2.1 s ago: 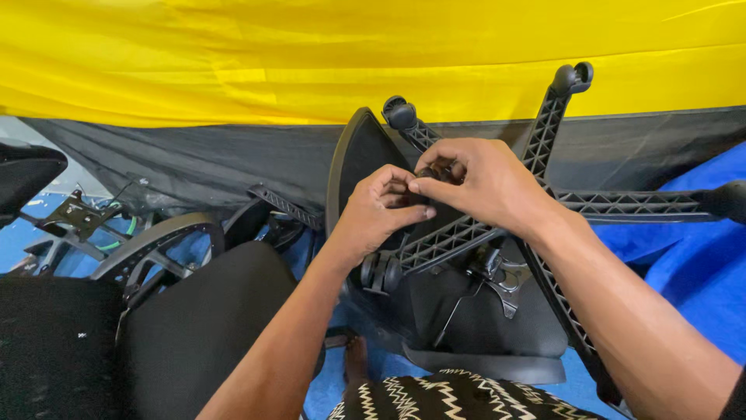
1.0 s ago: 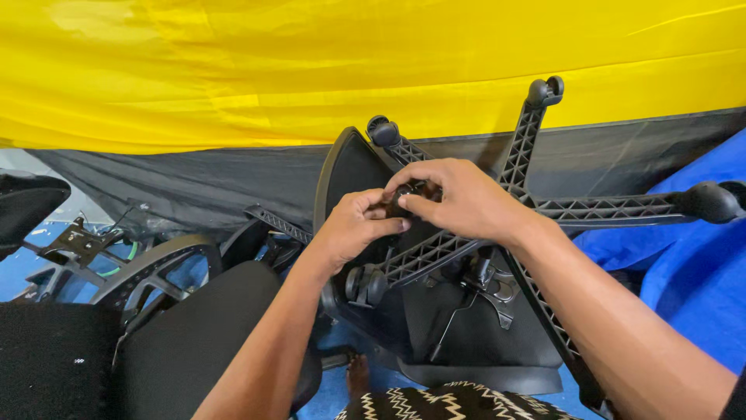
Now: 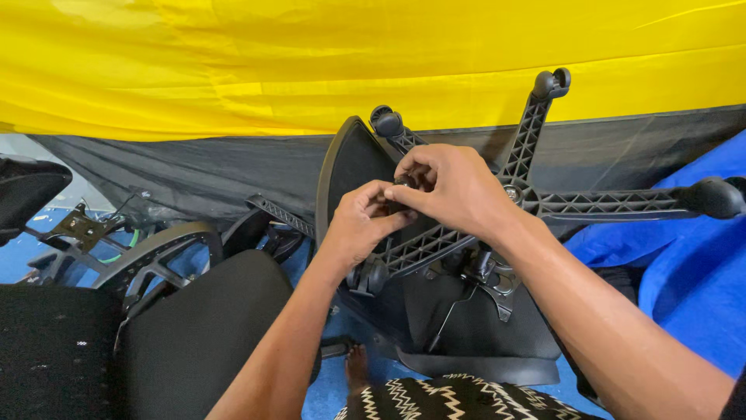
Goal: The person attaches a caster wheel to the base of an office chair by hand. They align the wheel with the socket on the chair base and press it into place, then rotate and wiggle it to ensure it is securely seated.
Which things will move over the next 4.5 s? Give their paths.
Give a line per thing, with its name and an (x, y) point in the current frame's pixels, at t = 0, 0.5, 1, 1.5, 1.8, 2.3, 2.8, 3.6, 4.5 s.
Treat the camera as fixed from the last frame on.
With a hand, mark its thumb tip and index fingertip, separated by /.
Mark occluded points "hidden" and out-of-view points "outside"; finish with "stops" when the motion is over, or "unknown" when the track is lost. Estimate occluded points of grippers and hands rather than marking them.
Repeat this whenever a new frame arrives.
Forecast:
black-handled screwdriver: (402, 190) (403, 197) (415, 190) (406, 203) (406, 205) (424, 194) (424, 194) (430, 209) (424, 205)
left hand: (413, 216)/(408, 195) (399, 239)/(386, 230) (415, 223)/(408, 202) (403, 238)/(413, 214) (402, 249)/(398, 251) (400, 255)/(404, 252) (398, 251)/(402, 249) (420, 251)/(423, 227) (424, 228)/(423, 199)
right hand: (395, 197)/(407, 184) (402, 195)/(394, 170) (405, 195)/(407, 179) (403, 203)/(409, 188) (405, 208)/(400, 182) (430, 189)/(424, 168) (430, 188)/(423, 168) (414, 217)/(431, 204) (414, 211)/(433, 192)

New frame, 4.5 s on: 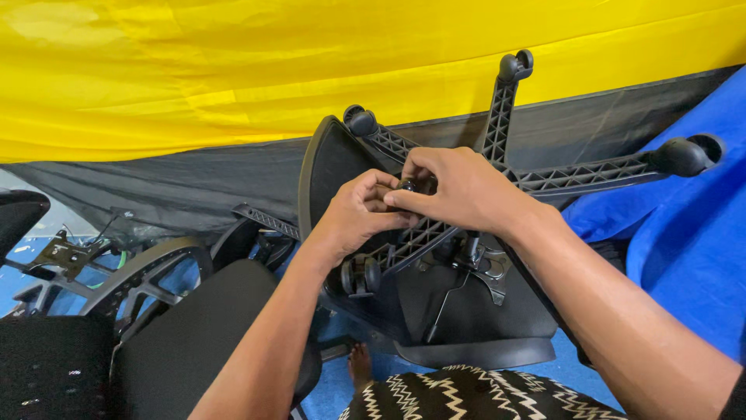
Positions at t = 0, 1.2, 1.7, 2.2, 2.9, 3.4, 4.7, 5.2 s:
black-handled screwdriver: (404, 195) (411, 198) (410, 197) (411, 198) (402, 203) (405, 201) (396, 191) (381, 201)
left hand: (407, 218)/(403, 189) (406, 225)/(400, 196) (398, 218)/(401, 199) (409, 225)/(406, 200) (407, 233)/(404, 203) (410, 232)/(406, 202) (397, 218)/(395, 195) (390, 220)/(378, 197)
right hand: (395, 201)/(412, 181) (395, 198)/(412, 184) (402, 210)/(403, 183) (398, 209)/(401, 182) (385, 196)/(413, 192) (382, 206)/(398, 194) (382, 196)/(410, 185) (373, 215)/(378, 188)

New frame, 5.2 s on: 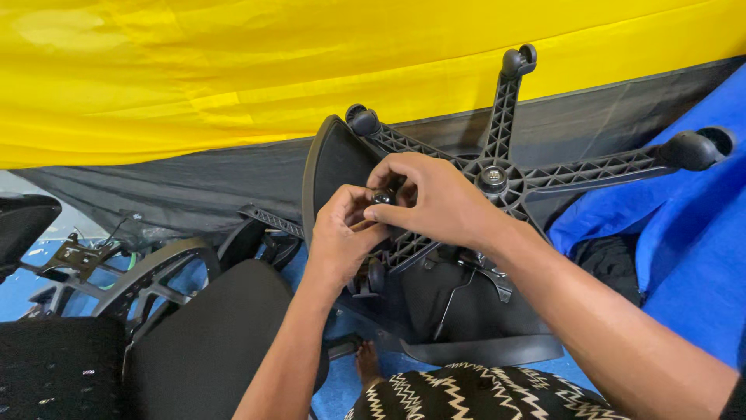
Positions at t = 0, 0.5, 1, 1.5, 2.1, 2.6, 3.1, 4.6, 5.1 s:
black-handled screwdriver: (382, 202) (377, 204) (383, 203) (391, 198) (395, 197) (408, 186) (413, 186) (412, 206) (411, 199)
left hand: (392, 220)/(379, 197) (389, 222)/(379, 201) (391, 221)/(383, 199) (397, 223)/(389, 199) (399, 216)/(385, 198) (417, 200)/(397, 187) (415, 212)/(409, 191) (409, 246)/(406, 227) (408, 239)/(405, 219)
right hand: (373, 217)/(378, 189) (375, 218)/(376, 189) (382, 215)/(369, 191) (391, 214)/(379, 176) (391, 210)/(394, 195) (417, 192)/(406, 173) (413, 198)/(410, 182) (422, 211)/(406, 195) (415, 205)/(398, 188)

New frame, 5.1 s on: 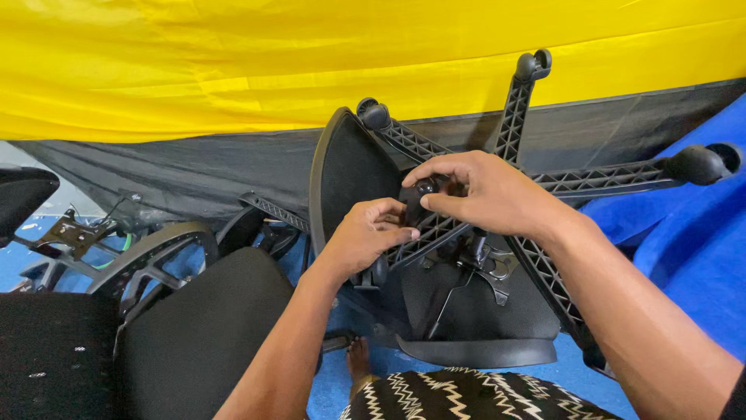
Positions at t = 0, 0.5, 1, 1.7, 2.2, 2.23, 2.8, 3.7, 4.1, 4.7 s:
left hand: (412, 238)/(410, 218) (419, 233)/(424, 201) (423, 229)/(417, 202) (429, 232)/(419, 206) (422, 227)/(418, 205) (421, 227)/(416, 203) (422, 240)/(419, 206) (416, 233)/(416, 214) (407, 235)/(406, 228) (406, 239)/(407, 233)
right hand: (425, 204)/(408, 186) (429, 211)/(413, 191) (429, 203)/(411, 180) (416, 195)/(430, 177) (425, 200)/(418, 175) (426, 200)/(419, 178) (408, 198)/(428, 182) (421, 191)/(416, 170) (423, 181)/(417, 161) (424, 184)/(420, 164)

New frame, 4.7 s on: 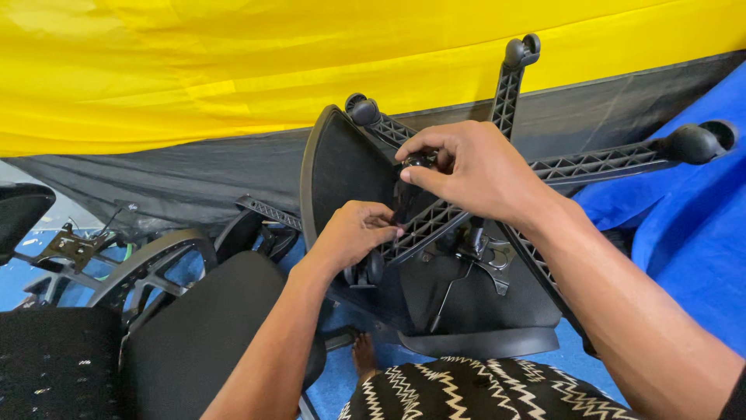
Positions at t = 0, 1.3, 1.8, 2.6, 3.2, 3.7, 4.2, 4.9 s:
black-handled screwdriver: (407, 189) (434, 202) (432, 206) (432, 198) (428, 198) (427, 191) stops
left hand: (398, 234)/(399, 228) (429, 231)/(428, 213) (423, 234)/(423, 214) (431, 223)/(427, 203) (434, 228)/(421, 195) (434, 212)/(419, 187) (430, 216)/(418, 192) (428, 219)/(418, 202)
right hand: (409, 178)/(404, 159) (444, 199)/(443, 179) (435, 216)/(431, 189) (434, 205)/(431, 177) (434, 195)/(450, 185) (423, 199)/(428, 167) (428, 199)/(427, 181) (421, 196)/(435, 186)

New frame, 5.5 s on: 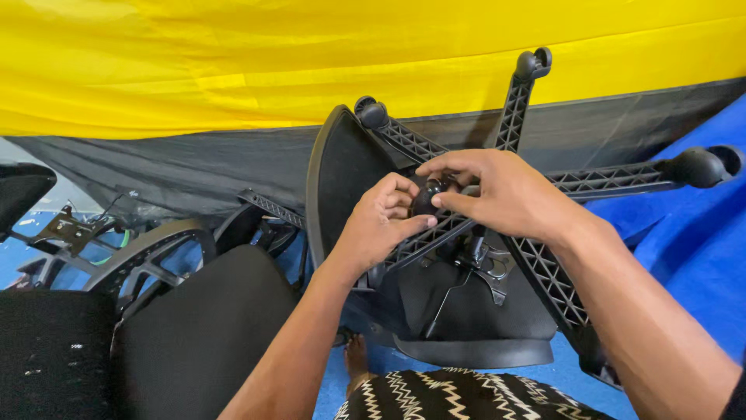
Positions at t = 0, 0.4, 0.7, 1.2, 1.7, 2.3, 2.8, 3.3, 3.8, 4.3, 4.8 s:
black-handled screwdriver: (427, 197) (423, 196) (426, 197) (442, 194) (436, 196) (441, 208) (442, 207) (441, 204) (437, 201) (434, 202) (439, 209)
left hand: (434, 225)/(418, 200) (428, 219)/(417, 191) (435, 222)/(424, 200) (432, 217)/(423, 204) (435, 220)/(420, 197) (444, 235)/(433, 205) (432, 239)/(423, 216) (438, 234)/(434, 211) (439, 224)/(438, 205) (440, 232)/(425, 195) (434, 233)/(427, 213)
right hand: (437, 200)/(423, 172) (436, 203)/(423, 176) (425, 198)/(440, 184) (441, 201)/(441, 176) (442, 202)/(438, 172) (446, 202)/(455, 192) (442, 199)/(468, 194) (438, 200)/(461, 193) (445, 205)/(440, 183) (429, 191)/(453, 189) (433, 205)/(455, 203)

